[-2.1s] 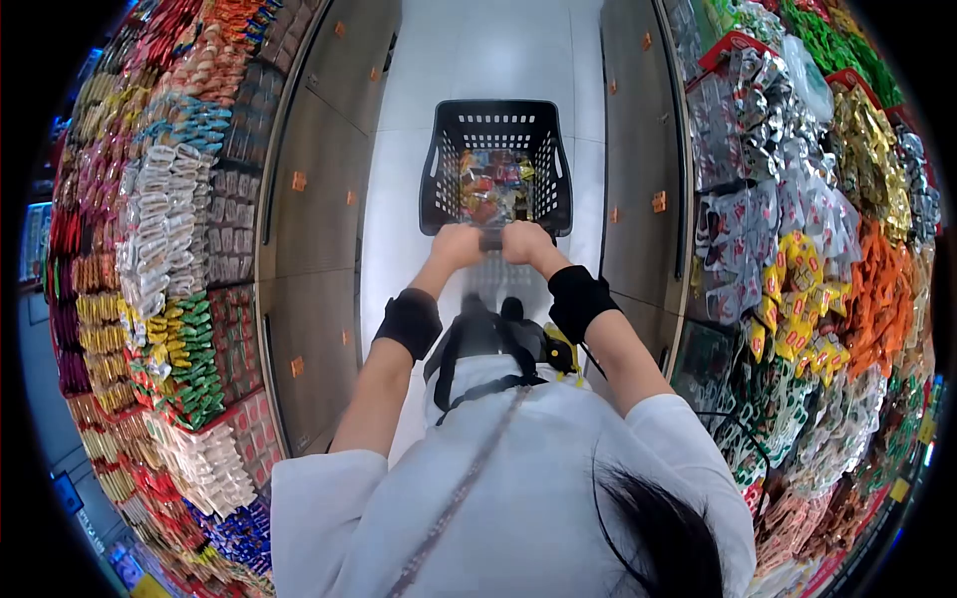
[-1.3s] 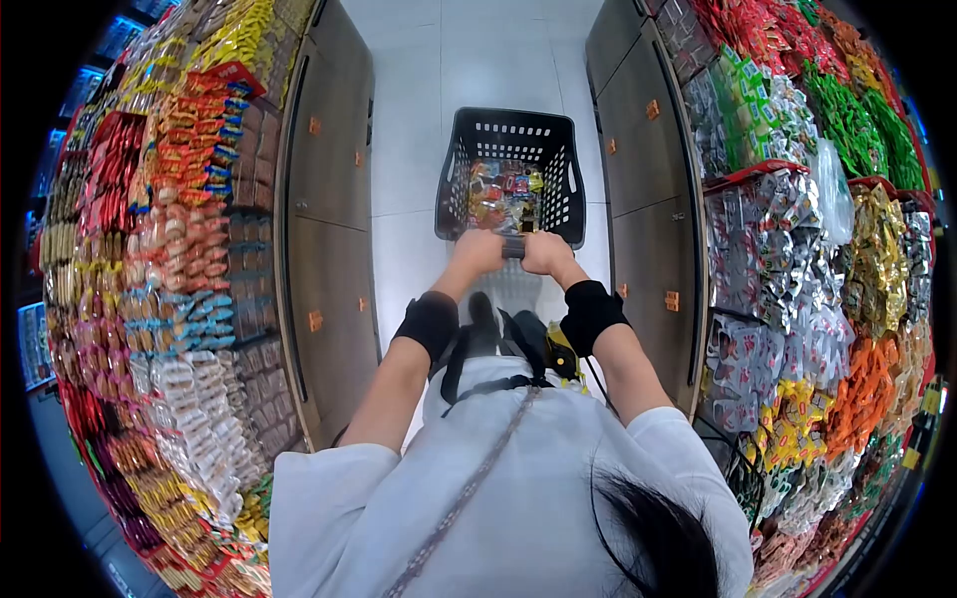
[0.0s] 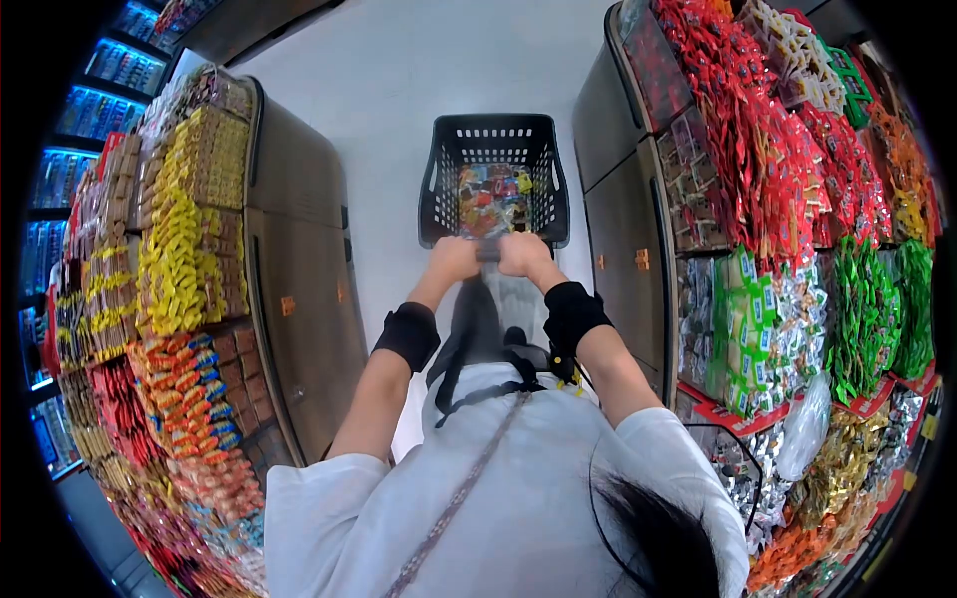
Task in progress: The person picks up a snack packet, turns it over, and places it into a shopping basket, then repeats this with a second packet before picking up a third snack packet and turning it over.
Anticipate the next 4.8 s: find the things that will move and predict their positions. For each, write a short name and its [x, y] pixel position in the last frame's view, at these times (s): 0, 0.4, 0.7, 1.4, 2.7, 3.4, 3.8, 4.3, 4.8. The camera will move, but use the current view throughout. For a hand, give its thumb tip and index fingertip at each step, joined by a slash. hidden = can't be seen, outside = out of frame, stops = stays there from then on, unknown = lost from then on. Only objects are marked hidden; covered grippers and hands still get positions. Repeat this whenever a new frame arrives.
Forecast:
black plastic shopping basket: [493, 182] [492, 106] [493, 68] outside outside outside outside outside outside
left hand: [475, 261]/[471, 256] [478, 173]/[473, 169] [474, 126]/[470, 123] [501, 29]/[497, 29] outside outside outside outside outside
right hand: [508, 261]/[509, 257] [517, 174]/[517, 171] [508, 128]/[509, 128] [528, 29]/[530, 32] outside outside outside outside outside

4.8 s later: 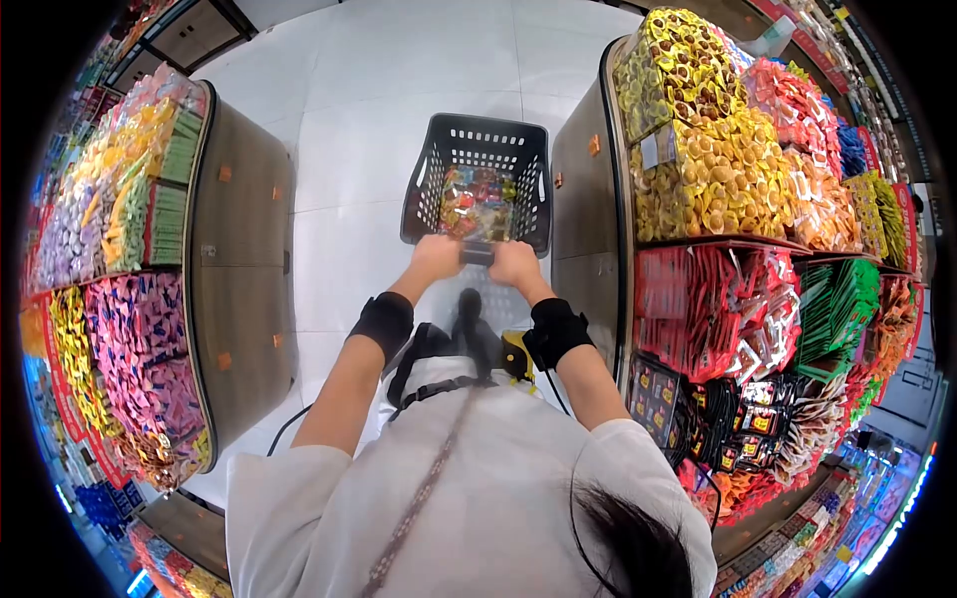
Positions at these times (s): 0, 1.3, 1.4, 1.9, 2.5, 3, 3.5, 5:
black plastic shopping basket: [478, 187] [501, 34] [503, 27] outside outside outside outside outside
left hand: [462, 263]/[454, 257] [472, 75]/[468, 75] [475, 66]/[472, 66] [505, 24]/[502, 23] outside outside outside outside
right hand: [497, 266]/[499, 262] [503, 85]/[506, 86] [505, 74]/[509, 75] [529, 30]/[531, 34] outside outside outside outside

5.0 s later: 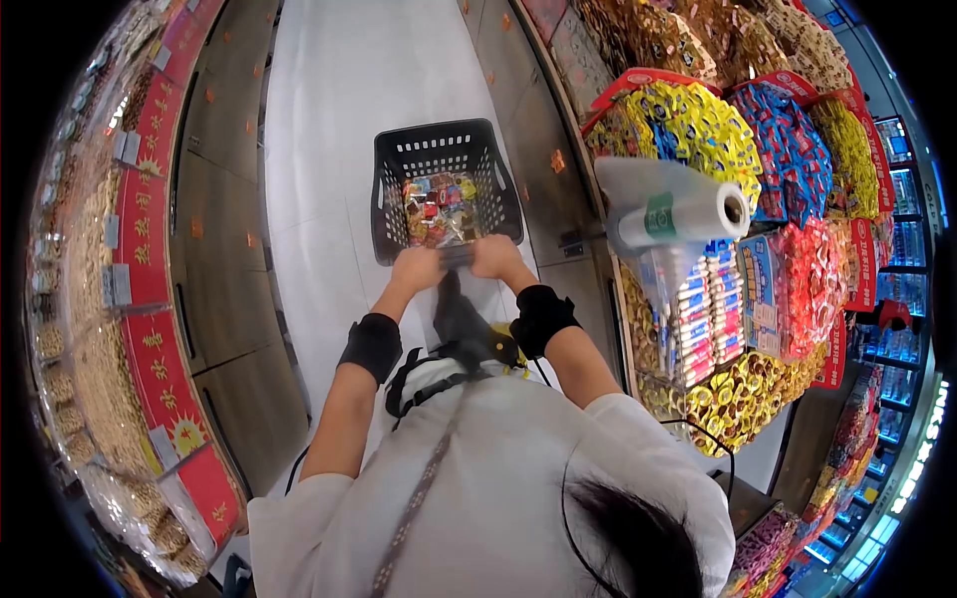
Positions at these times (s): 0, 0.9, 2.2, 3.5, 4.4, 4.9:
black plastic shopping basket: [444, 194] [435, 112] [439, 86] [451, 91] [448, 83] [453, 98]
left hand: [443, 271]/[438, 262] [425, 124]/[421, 120] [520, 42]/[509, 56] [551, 23]/[534, 14] [515, 20]/[515, 19] [387, 67]/[384, 66]
right hand: [478, 265]/[480, 258] [452, 124]/[455, 122] [525, 141]/[529, 141] [547, 153]/[546, 153] [509, 129]/[510, 131] [454, 77]/[456, 80]

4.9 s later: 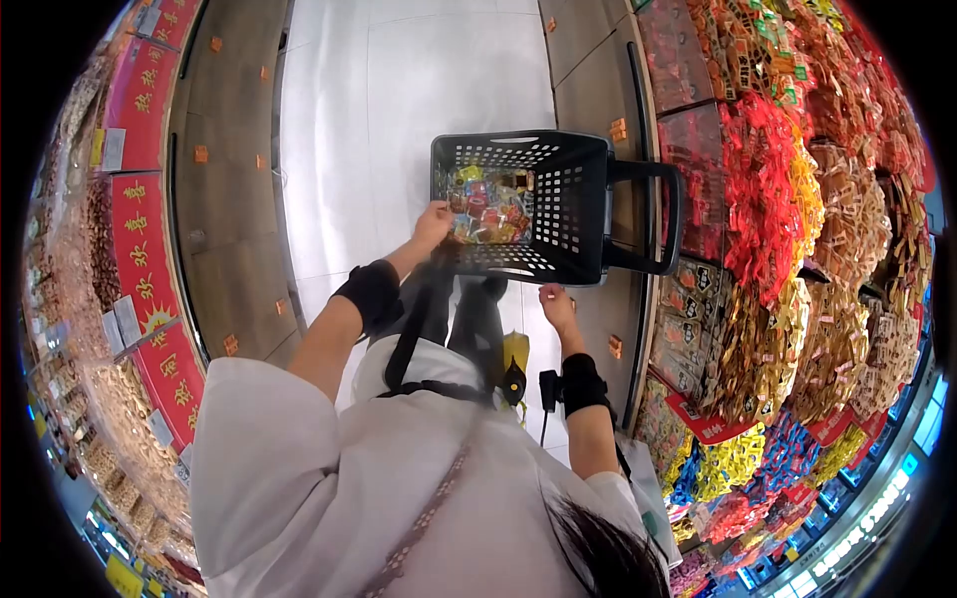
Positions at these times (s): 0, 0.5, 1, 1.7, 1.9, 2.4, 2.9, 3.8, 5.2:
blue and red fish tofu snack packet: [477, 194] [477, 194] [477, 194] [477, 194] [477, 194] [477, 194] [484, 198] [569, 167] [627, 272]
left hand: [450, 217]/[444, 204] [426, 236]/[421, 229] [471, 239]/[466, 229] [491, 195]/[487, 187] [486, 191]/[483, 179] [480, 183]/[480, 175] [486, 185]/[487, 178] [581, 165]/[584, 166] [648, 327]/[644, 322]
right hand: [543, 291]/[543, 289] [528, 258]/[528, 255] [537, 242]/[535, 241] [523, 195]/[521, 194] [516, 189]/[513, 189] [517, 189]/[517, 188] [517, 187]/[516, 189] [632, 168]/[625, 158] [689, 339]/[694, 329]

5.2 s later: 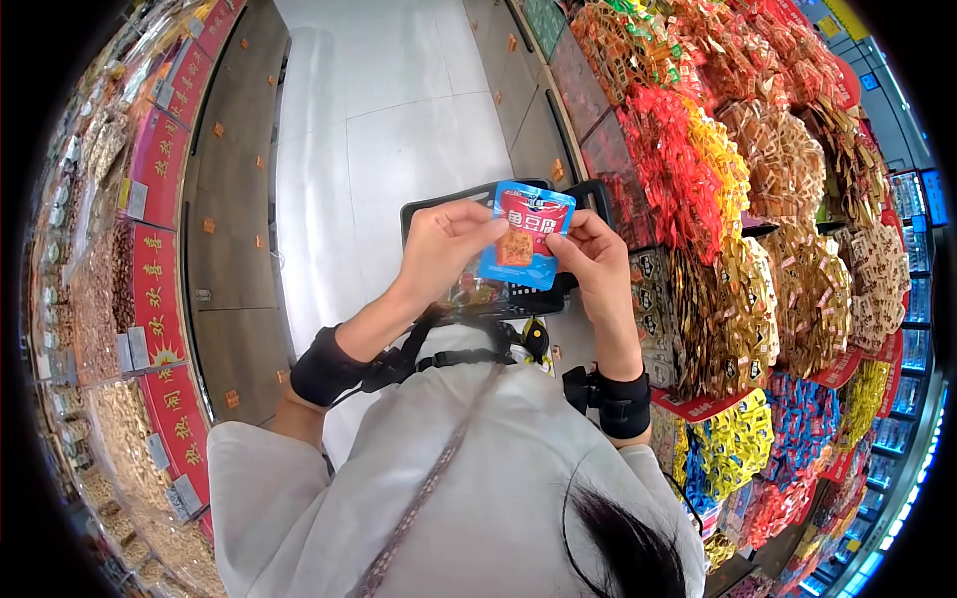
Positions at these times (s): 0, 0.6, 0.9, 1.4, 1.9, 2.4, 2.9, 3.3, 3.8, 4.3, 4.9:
blue and red fish tofu snack packet: [525, 235] [529, 238] [521, 250] [516, 255] [552, 305] [628, 393] [764, 526] [770, 515] [794, 484] [849, 428] [854, 412]
left hand: [502, 225]/[504, 228] [505, 226]/[508, 227] [504, 216]/[504, 218] [498, 218]/[495, 222] [543, 265]/[535, 268] [636, 364]/[633, 361] [757, 517]/[765, 514] [766, 510]/[773, 505] [797, 479]/[802, 477] [851, 421]/[856, 415] [856, 406]/[861, 398]
right hand: [550, 233]/[553, 226] [551, 237]/[558, 238] [544, 248]/[549, 251] [540, 250]/[544, 255] [572, 308]/[573, 309] [644, 401]/[640, 400] [760, 549]/[762, 545] [767, 533]/[770, 533] [794, 491]/[794, 498] [818, 456]/[822, 452] [814, 420]/[819, 413]

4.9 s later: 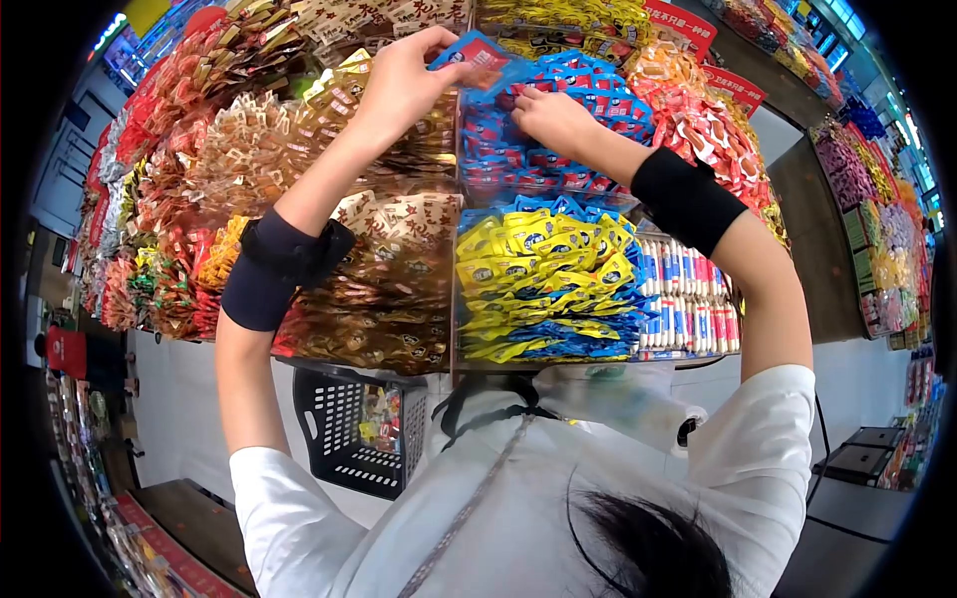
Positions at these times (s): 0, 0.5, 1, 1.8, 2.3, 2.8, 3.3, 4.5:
blue and red fish tofu snack packet: [481, 63] [527, 87] hidden hidden hidden hidden hidden hidden
left hand: [465, 64]/[456, 50] [520, 100]/[526, 84] [520, 109]/[522, 108] [518, 113]/[517, 115] [515, 113]/[509, 117] [513, 114]/[509, 115] [532, 132]/[547, 126] [521, 120]/[528, 113]
right hand: [535, 125]/[524, 117] [571, 142]/[558, 130] [571, 149]/[554, 132] [572, 89]/[565, 74] [594, 103]/[592, 94] [598, 104]/[595, 98] [608, 97]/[609, 92] [587, 114]/[586, 109]

